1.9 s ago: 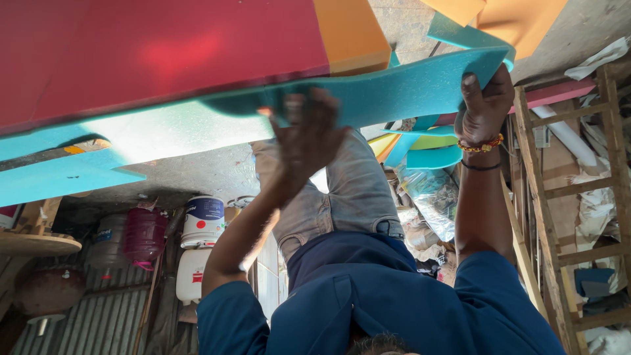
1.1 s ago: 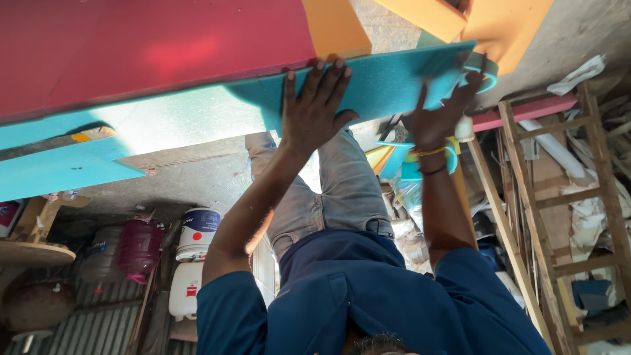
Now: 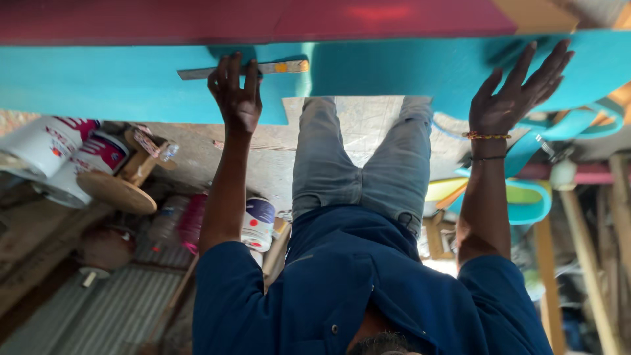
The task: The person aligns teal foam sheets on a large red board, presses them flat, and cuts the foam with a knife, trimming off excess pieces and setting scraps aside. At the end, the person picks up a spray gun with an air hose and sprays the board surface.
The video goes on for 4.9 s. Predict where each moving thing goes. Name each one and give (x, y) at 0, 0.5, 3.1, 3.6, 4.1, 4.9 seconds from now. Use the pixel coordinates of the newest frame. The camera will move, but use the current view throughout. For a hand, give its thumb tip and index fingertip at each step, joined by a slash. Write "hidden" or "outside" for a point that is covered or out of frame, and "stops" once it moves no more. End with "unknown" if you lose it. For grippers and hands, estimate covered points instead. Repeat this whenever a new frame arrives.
long knife with yellow-taped handle: (244, 70) (223, 118) (378, 35) (383, 38) (348, 38) (403, 106)
left hand: (261, 76)/(253, 63) (276, 129)/(280, 128) unknown
right hand: (497, 65)/(530, 40) (314, 157)/(321, 141) (357, 49)/(385, 40) (364, 50)/(391, 41) (338, 45)/(367, 37) (364, 142)/(384, 125)

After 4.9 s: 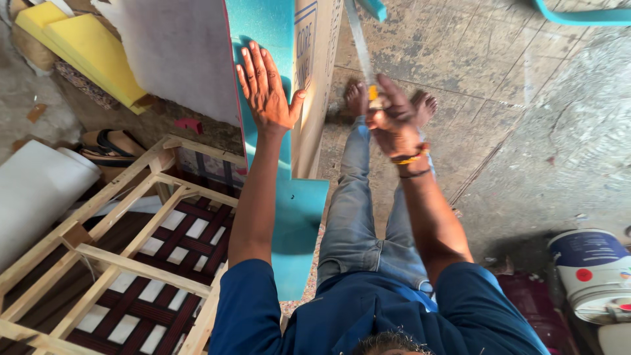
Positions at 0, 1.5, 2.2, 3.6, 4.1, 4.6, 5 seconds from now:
long knife with yellow-taped handle: (362, 54) outside outside outside outside hidden hidden
left hand: (304, 87)/(261, 48) outside outside unknown
right hand: (378, 119)/(382, 81) outside outside (561, 33)/(570, 12) outside outside outside

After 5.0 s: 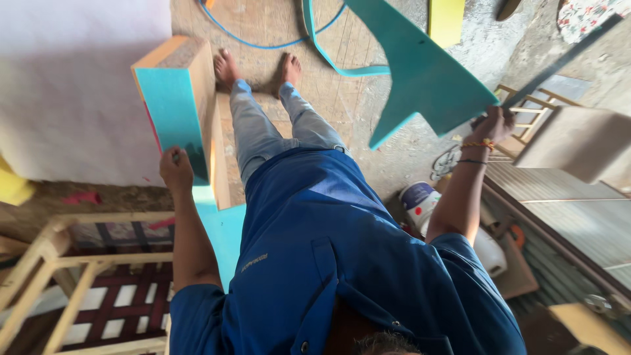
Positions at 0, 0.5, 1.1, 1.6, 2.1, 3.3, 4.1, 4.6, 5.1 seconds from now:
long knife with yellow-taped handle: (557, 61) (563, 175) (487, 158) (397, 62) (396, 67) hidden (204, 185) (198, 187) hidden
angular teal foam offcut: (422, 77) (483, 123) (436, 145) (401, 126) stops
left hand: (183, 144)/(178, 141) (200, 138)/(194, 134) (199, 140)/(193, 136) (220, 173)/(213, 169) (215, 219)/(208, 217) (211, 246)/(186, 242) (203, 244)/(177, 241) stops
right hand: (492, 104)/(501, 107) (526, 166)/(534, 171) (469, 154)/(471, 154) (383, 96)/(392, 102) (381, 97)/(385, 87) (241, 219)/(235, 218) (213, 204)/(209, 198) (217, 218)/(212, 212) (218, 228)/(213, 221)

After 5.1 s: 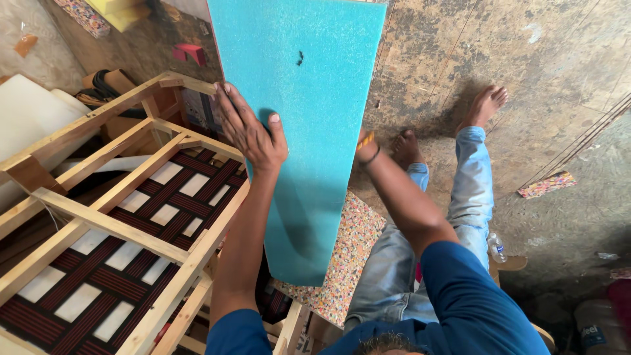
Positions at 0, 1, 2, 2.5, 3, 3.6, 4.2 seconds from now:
left hand: (272, 113)/(227, 86) (287, 136)/(251, 109) (291, 237)/(266, 226) (291, 236)/(266, 224) (298, 253)/(276, 239) (300, 270)/(280, 261) (298, 273)/(278, 263)
right hand: (317, 112)/(311, 96) (324, 156)/(319, 138) (327, 194)/(322, 178) (325, 217)/(320, 201) (328, 230)/(324, 214) (320, 261)/(318, 247) (315, 265)/(309, 256)

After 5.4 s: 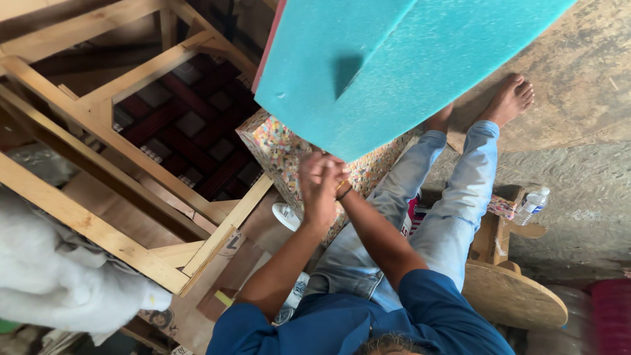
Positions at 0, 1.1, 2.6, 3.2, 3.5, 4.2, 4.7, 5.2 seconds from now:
long knife with yellow-taped handle: hidden hidden (375, 139) (573, 190) outside outside hidden hidden
long curved teal foam strip: (449, 59) (442, 71) (491, 118) (449, 119) (436, 173) (433, 17) outside outside
left hand: (329, 160)/(320, 149) (351, 158)/(353, 159) (433, 239)/(437, 220) (393, 293)/(407, 268) (372, 323)/(385, 317) unknown
right hand: (309, 147)/(311, 138) (302, 156)/(308, 149) (337, 186)/(344, 175) (491, 215)/(503, 198) (525, 229)/(527, 215) (481, 275)/(479, 226) unknown

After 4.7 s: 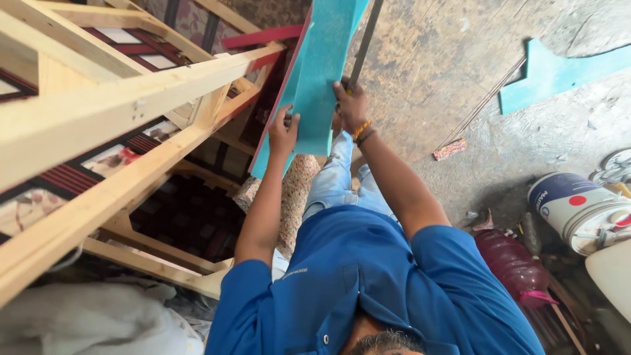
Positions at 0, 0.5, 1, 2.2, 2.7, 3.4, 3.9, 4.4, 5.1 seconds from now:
long knife with yellow-taped handle: (365, 44) (360, 43) (362, 42) outside outside outside outside outside hidden
long curved teal foam strip: (323, 79) (317, 87) (314, 89) outside outside (545, 154) stops
left hand: (301, 107)/(293, 96) (290, 95)/(287, 85) (288, 93)/(286, 84) (484, 81)/(470, 70) (439, 25)/(428, 33) outside outside outside outside
right hand: (332, 77)/(331, 72) (326, 73)/(335, 70) (327, 75)/(333, 75) outside (612, 134)/(613, 131) outside outside outside outside

